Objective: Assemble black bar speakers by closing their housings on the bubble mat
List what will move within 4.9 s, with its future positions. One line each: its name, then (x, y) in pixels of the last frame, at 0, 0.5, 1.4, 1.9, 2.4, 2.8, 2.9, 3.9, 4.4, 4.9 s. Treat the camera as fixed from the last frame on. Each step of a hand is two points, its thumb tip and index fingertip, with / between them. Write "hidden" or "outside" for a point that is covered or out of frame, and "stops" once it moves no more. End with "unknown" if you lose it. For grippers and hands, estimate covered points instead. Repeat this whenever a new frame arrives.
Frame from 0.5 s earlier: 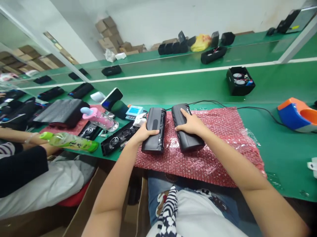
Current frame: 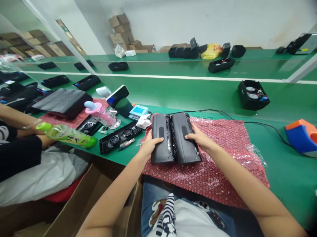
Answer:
open black speaker housing with drivers: (253, 95) (253, 95) (253, 95) (253, 95) (253, 95) (262, 93) (264, 93) (292, 88) (277, 114) (264, 138)
left hand: (164, 138)/(158, 129) (164, 137)/(157, 128) (164, 136)/(157, 128) (164, 138)/(157, 128) (164, 137)/(157, 128) (164, 138)/(157, 128) (164, 137)/(157, 128) (172, 153)/(183, 139) (175, 153)/(184, 139) (176, 152)/(184, 139)
right hand: (186, 136)/(186, 121) (185, 136)/(186, 122) (185, 136)/(186, 121) (184, 136)/(185, 122) (184, 136)/(185, 122) (184, 137)/(185, 122) (184, 137)/(185, 123) (272, 90)/(289, 95) unknown

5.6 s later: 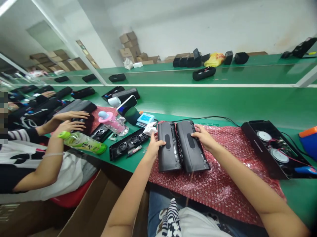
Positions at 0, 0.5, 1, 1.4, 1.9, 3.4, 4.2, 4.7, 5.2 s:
closed black bar speaker: (168, 146) (169, 149) (169, 149) (170, 149) (168, 149) (190, 143) (199, 141) (184, 144) (172, 146)
closed black bar speaker: (192, 146) (192, 148) (192, 148) (192, 148) (192, 148) (222, 141) (228, 141) (206, 142) (196, 143)
left hand: (165, 142)/(156, 131) (168, 139)/(162, 129) (157, 134)/(158, 134) (162, 135)/(158, 132) (169, 137)/(161, 127) (194, 155)/(178, 136) (212, 164)/(210, 150) (178, 160)/(180, 148) (171, 152)/(163, 140)
right hand: (192, 134)/(192, 125) (188, 137)/(191, 128) (193, 129)/(193, 129) (192, 131)/(194, 129) (190, 136)/(191, 127) (228, 136)/(223, 138) (233, 134)/(227, 141) (203, 140)/(205, 128) (195, 141)/(201, 128)

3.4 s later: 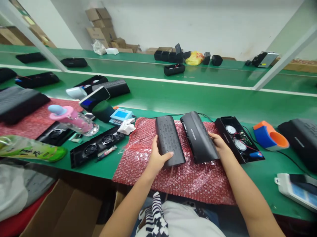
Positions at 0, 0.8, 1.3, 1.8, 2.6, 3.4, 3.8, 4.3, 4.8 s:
closed black bar speaker: (169, 140) (179, 138) (163, 142) (151, 144) (147, 145) stops
closed black bar speaker: (199, 137) (204, 136) (185, 139) (175, 140) (170, 141) stops
left hand: (173, 152)/(158, 134) (189, 160)/(188, 146) (157, 159)/(159, 146) (150, 151)/(141, 139) (147, 140)/(140, 131) (147, 135)/(138, 127) (146, 137)/(139, 127) (148, 142)/(139, 127) (148, 144)/(140, 128)
right hand: (204, 131)/(200, 134) (208, 130)/(203, 136) (182, 136)/(184, 125) (174, 138)/(181, 125) (161, 144)/(168, 125) (168, 131)/(172, 125) stops

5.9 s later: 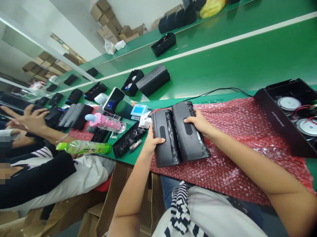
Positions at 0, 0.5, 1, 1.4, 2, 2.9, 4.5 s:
left hand: (164, 139)/(156, 120) (165, 140)/(156, 120) (164, 139)/(155, 120) (164, 139)/(155, 120) (164, 139)/(156, 121) (165, 140)/(156, 121) (166, 129)/(152, 119)
right hand: (185, 120)/(189, 111) (185, 120)/(188, 113) (185, 121)/(187, 112) (187, 127)/(185, 108) (188, 129)/(186, 109) stops

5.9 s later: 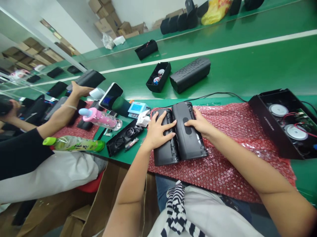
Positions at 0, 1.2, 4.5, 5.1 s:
closed black bar speaker: (164, 137) (157, 148) (158, 74) (158, 74)
closed black bar speaker: (189, 130) (191, 136) (309, 56) (309, 56)
open black speaker housing with drivers: (285, 123) (285, 123) (257, 123) (218, 144)
open black speaker housing with drivers: (158, 77) (158, 77) hidden (159, 138)
left hand: (173, 134)/(175, 123) (169, 125)/(163, 115) unknown
right hand: (185, 124)/(187, 108) (196, 118)/(194, 111) (262, 108)/(263, 122) (224, 137)/(223, 133)

